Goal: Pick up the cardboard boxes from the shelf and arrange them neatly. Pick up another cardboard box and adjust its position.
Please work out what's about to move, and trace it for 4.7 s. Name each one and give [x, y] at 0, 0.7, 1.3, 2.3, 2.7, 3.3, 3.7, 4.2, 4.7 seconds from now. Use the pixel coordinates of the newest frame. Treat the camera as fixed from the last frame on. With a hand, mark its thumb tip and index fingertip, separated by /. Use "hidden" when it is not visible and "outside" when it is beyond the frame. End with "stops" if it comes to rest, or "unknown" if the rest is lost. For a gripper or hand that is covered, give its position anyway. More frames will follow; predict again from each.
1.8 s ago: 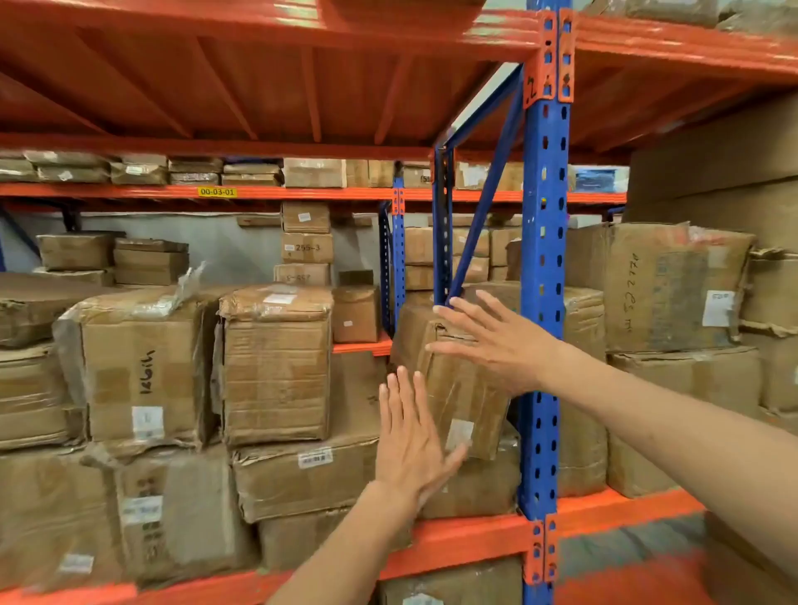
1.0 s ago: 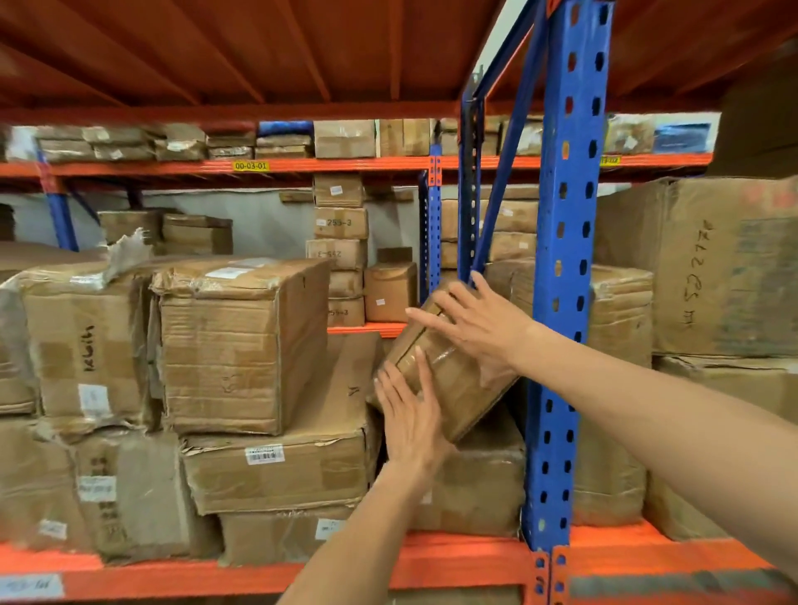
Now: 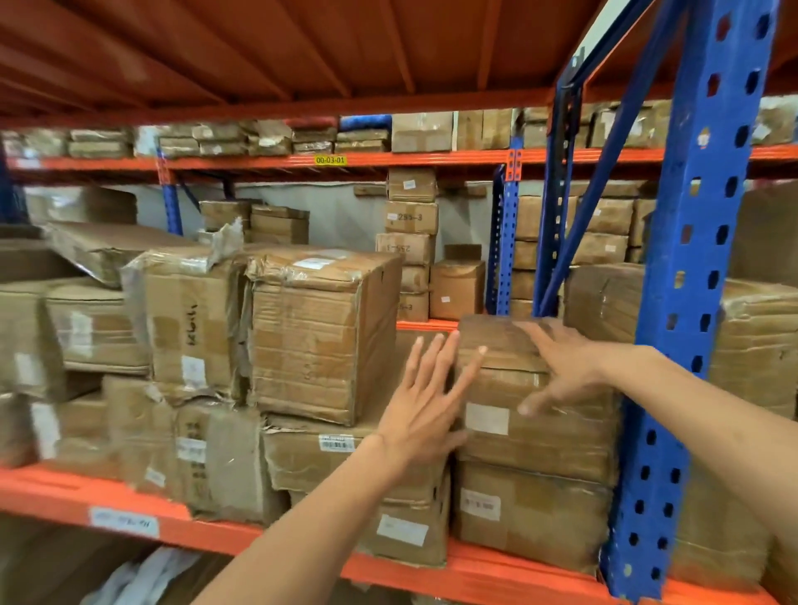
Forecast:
taped cardboard box with small white sticker: [536, 405] [534, 422] stops
creased cardboard box with faint writing: [318, 337] [331, 342] [395, 331] [544, 313] [559, 307] stops
cardboard box marked 'lebih': [190, 322] [190, 322] [190, 322] [190, 322] [190, 322] [220, 319] [292, 316] [344, 352] [387, 362]
left hand: [474, 432]/[475, 342] [351, 379]/[256, 327] [370, 361]/[347, 312] [505, 329]/[472, 254] [414, 324]/[346, 272] [241, 327]/[133, 288] [288, 370]/[244, 264] [285, 353]/[269, 257] [323, 375]/[311, 300]
right hand: [518, 415]/[512, 317] [288, 339]/[269, 265] [379, 333]/[418, 258] [560, 333]/[577, 248] [418, 318]/[410, 239] [174, 293]/[174, 231] [256, 311]/[262, 213] [317, 356]/[346, 299] [361, 346]/[391, 303]

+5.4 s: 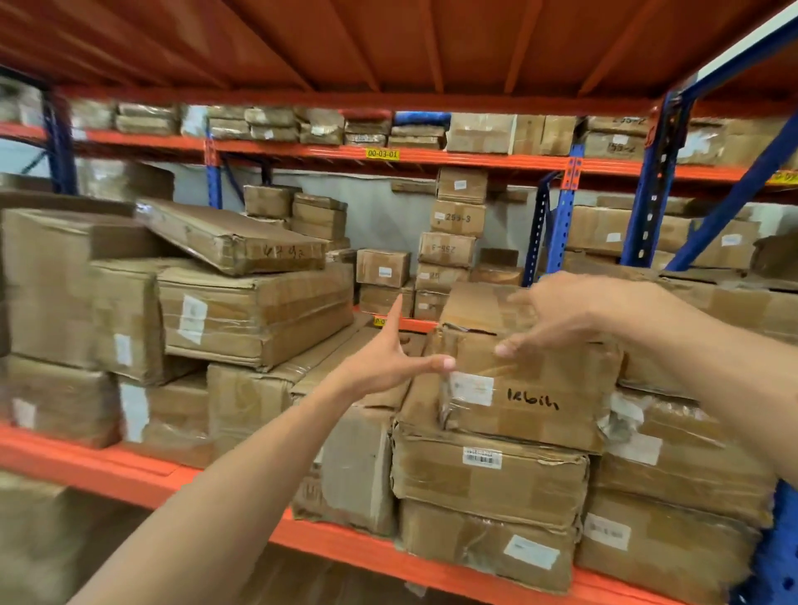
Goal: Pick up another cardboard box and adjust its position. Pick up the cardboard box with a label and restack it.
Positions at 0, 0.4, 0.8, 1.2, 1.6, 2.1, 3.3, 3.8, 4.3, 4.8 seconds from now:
flat cardboard box marked '6492': [231, 240] [231, 240] [231, 240] [231, 238] [351, 229] [537, 293] [502, 294] stops
cardboard box with large slanted barcode label: [247, 314] [247, 314] [247, 314] [247, 314] [247, 314] [247, 314] [239, 309] [241, 317] [315, 300] [363, 314]
left hand: [457, 364]/[402, 295] [247, 258]/[187, 204] [266, 261]/[219, 206] [223, 236]/[220, 223] [311, 228]/[310, 216] [491, 292]/[492, 273] [192, 301]/[133, 294] [212, 304]/[158, 317] [266, 282]/[243, 226] [310, 324]/[325, 252]
right hand: [491, 352]/[510, 300] [318, 290]/[352, 257] [296, 222]/[320, 234] [269, 230]/[303, 217] [369, 237]/[389, 221] [562, 310]/[588, 284] [256, 318]/[292, 245] [208, 302]/[244, 271] [279, 300]/[332, 268] [324, 296]/[395, 243]

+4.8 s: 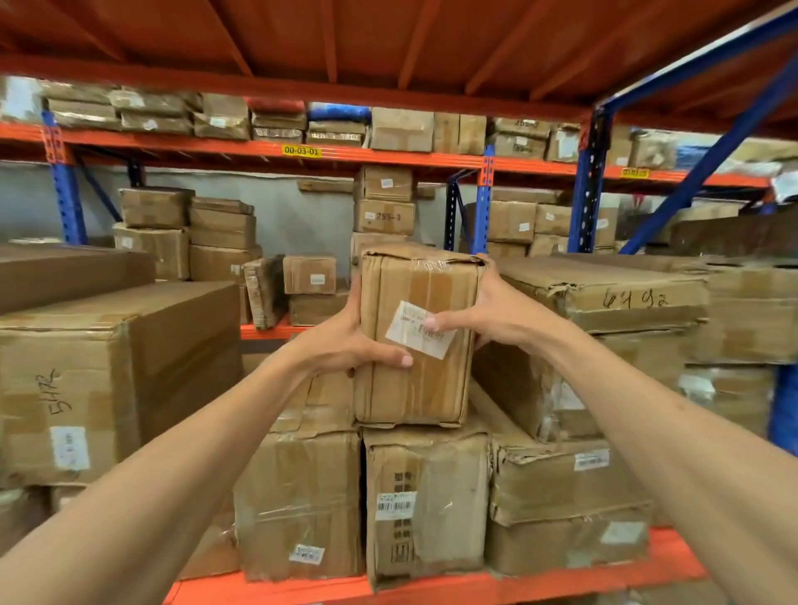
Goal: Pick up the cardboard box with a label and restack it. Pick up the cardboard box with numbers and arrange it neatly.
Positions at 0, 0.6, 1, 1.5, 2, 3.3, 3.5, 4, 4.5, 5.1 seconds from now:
cardboard box with large slanted barcode label: [418, 337] [473, 346] [480, 343] [488, 331] stops
cardboard box marked '5472': [106, 380] [106, 380] [106, 380] [106, 380] [118, 389] [287, 354] [332, 369] [333, 362] [326, 349] [326, 349]
large cardboard box marked '3503': [56, 277] [56, 277] [56, 277] [56, 277] [56, 277] [56, 277] [56, 277] [56, 277] [56, 277] outside
left hand: [414, 363]/[379, 273] [485, 380]/[418, 294] [469, 411]/[409, 313] [84, 390]/[1, 407] [95, 431]/[46, 435] [242, 367]/[222, 287] [293, 390]/[286, 311] [305, 384]/[289, 312] [220, 407]/[166, 318] outside
right hand: [425, 328]/[468, 256] [507, 335]/[480, 248] [505, 334]/[482, 245] [129, 336]/[161, 252] [99, 366]/[118, 306] [331, 373]/[372, 358] [369, 424]/[414, 408] [365, 392]/[384, 309] [306, 344]/[333, 276] outside

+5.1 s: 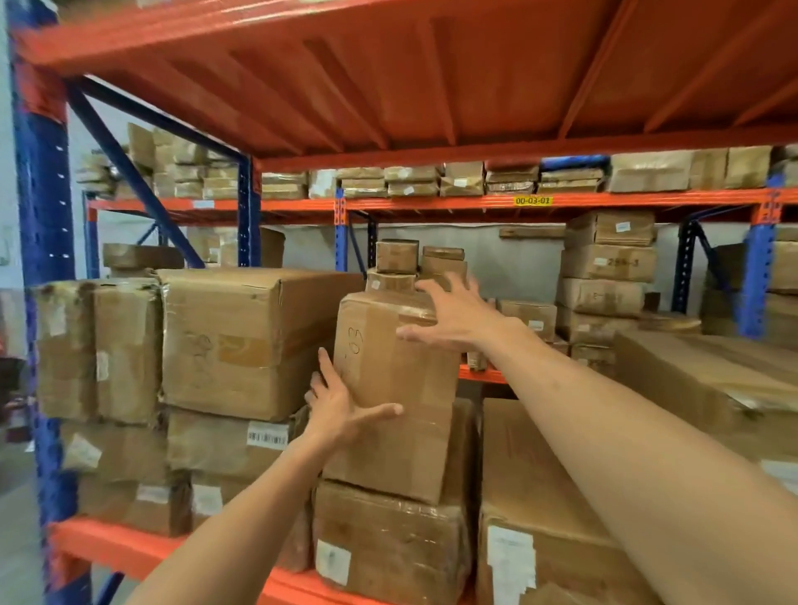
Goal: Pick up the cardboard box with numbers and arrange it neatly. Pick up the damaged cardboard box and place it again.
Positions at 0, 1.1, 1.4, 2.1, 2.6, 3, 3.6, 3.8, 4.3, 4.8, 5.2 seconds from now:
large cardboard box marked '3503': [393, 393] [526, 429] [527, 433] [545, 441] [552, 435] [516, 443] stops
cardboard box marked '4028': [243, 339] [243, 339] [243, 339] [243, 339] [243, 339] [243, 339] [207, 336] [233, 317] [280, 325] [337, 395] [349, 404]
left hand: [402, 403]/[316, 349] [559, 455]/[577, 376] [498, 343]/[447, 338] [518, 371]/[488, 372] [458, 379]/[432, 356] [246, 345]/[185, 322] [219, 369]/[172, 357] [246, 347]/[204, 340] [272, 352]/[259, 300] [314, 401]/[349, 315] [327, 410]/[368, 340]
right hand: [400, 329]/[418, 280] [591, 460]/[614, 475] [583, 405]/[611, 346] [555, 438]/[546, 371] [533, 424]/[548, 377] [343, 358]/[359, 285] [217, 300]/[266, 263] [278, 254]/[296, 255] [312, 331]/[383, 305] [368, 395]/[409, 294] [380, 419]/[406, 339]

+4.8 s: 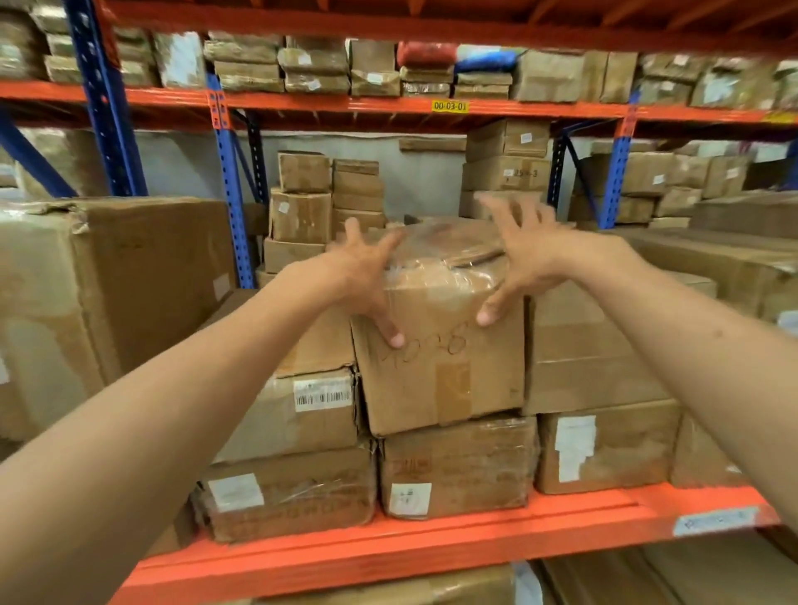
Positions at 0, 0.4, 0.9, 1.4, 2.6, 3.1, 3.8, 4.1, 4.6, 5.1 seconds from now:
cardboard box marked '4028': [443, 331] [439, 340] [444, 338] [417, 323] stops
narrow cardboard box with small barcode sticker: [100, 306] [100, 306] [100, 306] [100, 306] [108, 267] [214, 309] [15, 345] stops
left hand: [403, 344]/[401, 233] [407, 352]/[415, 264] [387, 368]/[401, 270] [151, 363]/outside [187, 336]/[167, 209] [241, 373]/[242, 276] [204, 354]/[145, 249] outside outside outside
right hand: [471, 324]/[475, 200] [478, 348]/[456, 257] [478, 354]/[463, 257] [211, 324]/[143, 181] [248, 311]/[225, 178] [296, 364]/[327, 269] [264, 354]/[288, 248] [69, 327]/[23, 194] outside [17, 354]/outside

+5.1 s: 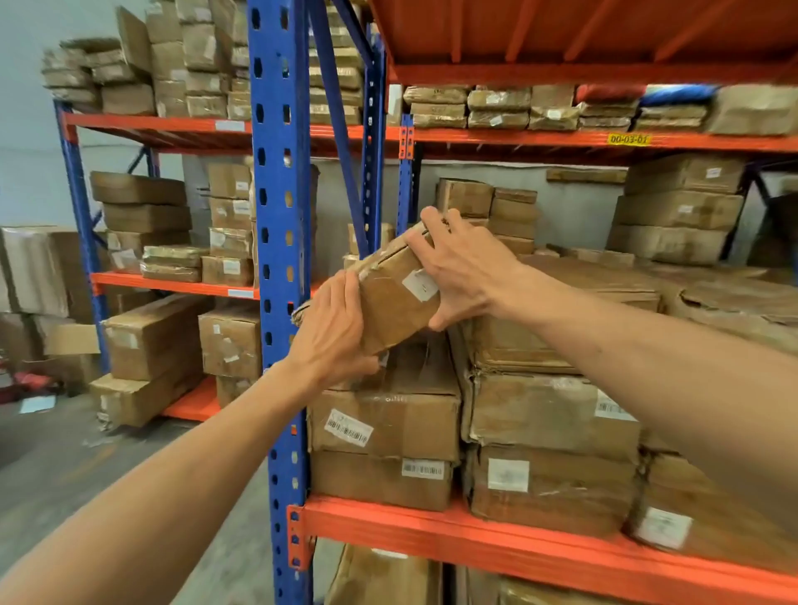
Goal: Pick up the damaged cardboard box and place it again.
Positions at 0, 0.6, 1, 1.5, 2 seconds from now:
damaged narrow cardboard box with torn label: [384, 297] [391, 292] [393, 288] [398, 292] [392, 335]
left hand: [381, 362]/[355, 274] [385, 353]/[364, 266] [380, 350]/[366, 259] [374, 357]/[367, 263] [363, 391]/[382, 309]
right hand: [434, 328]/[423, 239] [432, 318]/[423, 229] [427, 319]/[425, 226] [471, 302]/[474, 271] [455, 376]/[442, 310]

